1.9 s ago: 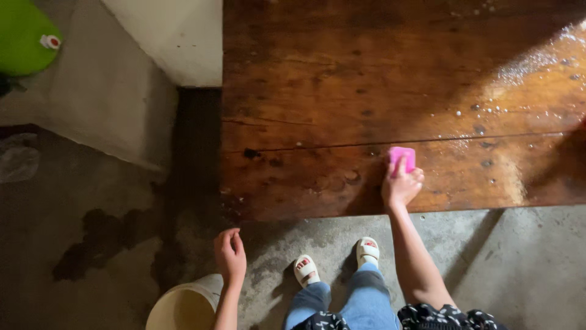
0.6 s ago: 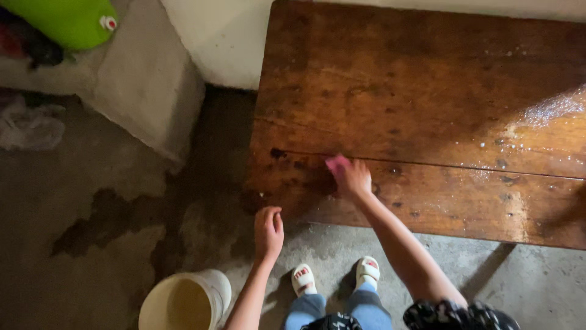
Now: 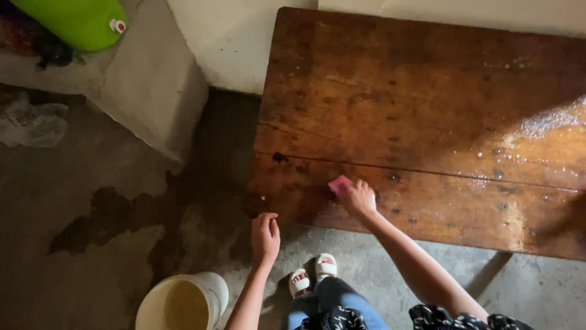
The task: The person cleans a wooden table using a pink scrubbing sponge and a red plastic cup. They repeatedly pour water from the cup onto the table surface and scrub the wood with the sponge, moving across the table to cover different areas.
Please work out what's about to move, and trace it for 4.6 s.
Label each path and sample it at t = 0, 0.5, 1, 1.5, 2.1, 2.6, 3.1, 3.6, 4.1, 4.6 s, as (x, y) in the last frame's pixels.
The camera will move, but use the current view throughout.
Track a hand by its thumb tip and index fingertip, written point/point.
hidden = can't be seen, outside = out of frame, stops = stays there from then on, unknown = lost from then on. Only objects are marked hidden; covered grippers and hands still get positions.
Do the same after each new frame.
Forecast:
pink scrubbing sponge: (342, 187) (339, 173) (339, 178) (337, 178) (341, 178) (340, 205) (339, 207) (337, 208) (287, 166) (290, 161)
left hand: (274, 220)/(274, 215) (282, 206)/(282, 202) (290, 200)/(290, 196) (296, 200)/(296, 196) (288, 200)/(289, 197) (307, 190)/(309, 188) (340, 174)/(334, 172) (319, 176)/(317, 174) (253, 212)/(250, 193) (247, 222)/(243, 204)
right hand: (335, 188)/(341, 182) (337, 180)/(340, 175) (336, 182)/(341, 178) (334, 183)/(339, 178) (333, 178)/(339, 173) (333, 208)/(342, 202) (330, 213)/(340, 203) (330, 221)/(336, 204) (288, 177)/(290, 177) (288, 173)/(290, 173)

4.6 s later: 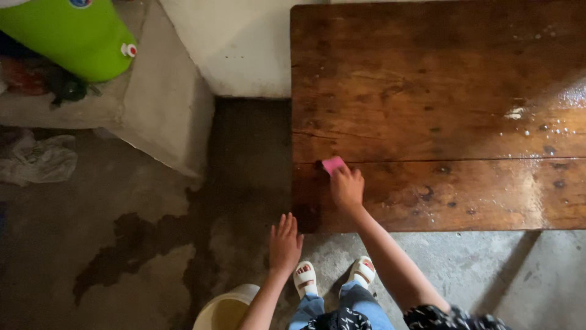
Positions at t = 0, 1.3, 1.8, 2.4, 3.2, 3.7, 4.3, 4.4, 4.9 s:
pink scrubbing sponge: (334, 167) (354, 168) (377, 171) (384, 183) (323, 208) (348, 200) (467, 194) (398, 179) (468, 175)
left hand: (301, 235)/(293, 218) (300, 242)/(293, 219) (299, 222)/(296, 217) (330, 165)/(321, 163) (312, 162)/(314, 165) (303, 201)/(305, 198) (294, 209)/(297, 205) (300, 211)/(303, 207) (368, 194)/(367, 193)
right hand: (334, 179)/(336, 179) (343, 181)/(345, 178) (369, 179)/(372, 175) (377, 196)/(382, 184) (340, 225)/(336, 213) (353, 219)/(355, 214) (437, 201)/(447, 207) (387, 201)/(393, 200) (458, 181)/(460, 177)

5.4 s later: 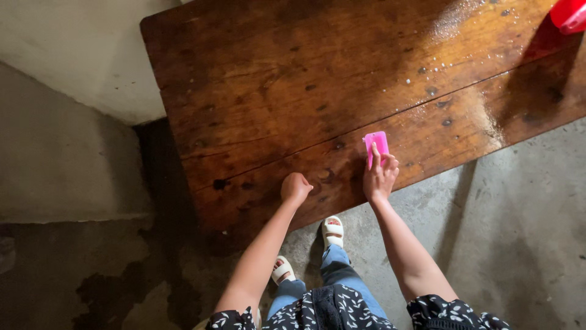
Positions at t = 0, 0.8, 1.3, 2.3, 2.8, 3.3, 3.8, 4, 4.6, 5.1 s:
pink scrubbing sponge: (376, 148) (376, 148) (376, 149) (365, 153) (227, 159) (336, 113) stops
left hand: (312, 187)/(307, 188) (313, 189)/(308, 189) (311, 191)/(302, 186) (287, 186)/(288, 186) (230, 213)/(216, 207) (240, 202)/(230, 197) (280, 152)/(276, 154) (283, 152)/(269, 150) (283, 154)/(274, 155) (283, 153)/(270, 151)
right hand: (369, 161)/(374, 144) (369, 162)/(374, 144) (370, 163)/(375, 146) (367, 167)/(365, 152) (239, 175)/(234, 168) (324, 128)/(327, 114) (327, 125)/(331, 109) stops

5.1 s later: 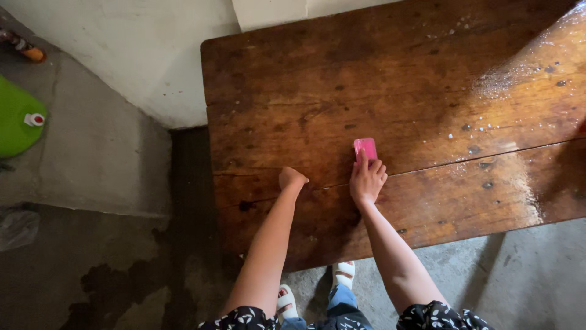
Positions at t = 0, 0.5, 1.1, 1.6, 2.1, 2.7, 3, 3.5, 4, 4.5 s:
pink scrubbing sponge: (365, 152) (365, 153) (365, 154) (365, 154) (365, 155) (365, 155) (363, 154) (351, 153) (315, 155) (295, 114)
left hand: (308, 181)/(296, 177) (308, 181)/(296, 178) (308, 183)/(295, 179) (308, 184)/(298, 183) (309, 184)/(295, 179) (308, 187)/(295, 183) (309, 185)/(294, 180) (299, 181)/(295, 180) (223, 222)/(210, 226) (218, 209)/(214, 212)
right hand: (356, 165)/(363, 150) (356, 165)/(364, 150) (356, 165)/(363, 151) (355, 166)/(363, 152) (355, 167)/(363, 152) (355, 168)/(362, 153) (354, 168)/(361, 153) (346, 172)/(348, 156) (314, 168)/(320, 161) (294, 134)/(296, 125)

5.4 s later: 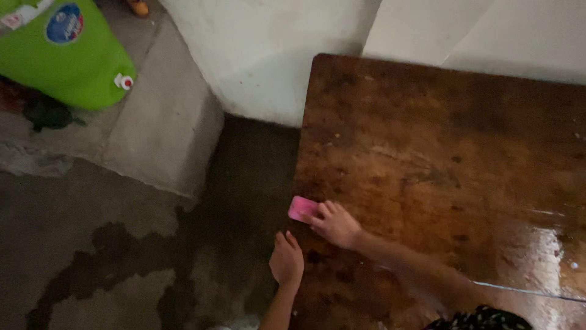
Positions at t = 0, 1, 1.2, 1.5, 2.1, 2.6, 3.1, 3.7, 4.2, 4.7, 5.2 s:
pink scrubbing sponge: (305, 210) (276, 204) (369, 141) (411, 135) (464, 159) (364, 259) (383, 260) (570, 276) stops
left hand: (289, 232)/(285, 240) (286, 235)/(283, 241) (283, 237)/(281, 247) (283, 239)/(281, 251) (281, 238)/(279, 253) (281, 237)/(274, 243) (270, 237)/(259, 241) (427, 260)/(421, 259) (421, 244)/(400, 237) (424, 247)/(408, 242) (425, 248)/(409, 244)
right hand: (321, 215)/(319, 206) (293, 203)/(297, 201) (365, 163)/(369, 160) (404, 143)/(410, 140) (454, 168)/(459, 165) (376, 277)/(374, 276) (384, 288)/(382, 268) (558, 292)/(572, 272) stops

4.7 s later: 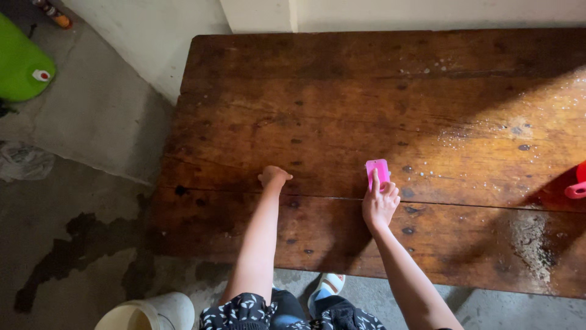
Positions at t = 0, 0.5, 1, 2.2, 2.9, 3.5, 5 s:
pink scrubbing sponge: (377, 173) (379, 172) (377, 171) (489, 158) (465, 99) (273, 104) (270, 43)
left hand: (292, 176)/(281, 174) (292, 177)/(282, 176) (293, 180)/(287, 180) (288, 177)/(286, 170) (293, 172)/(282, 167) (295, 172)/(286, 165) (249, 116)/(240, 110)
right hand: (371, 189)/(376, 170) (372, 188)/(378, 169) (371, 188)/(376, 168) (461, 144)/(466, 148) (443, 109)/(455, 98) (280, 118)/(276, 110) (272, 52)/(270, 52)

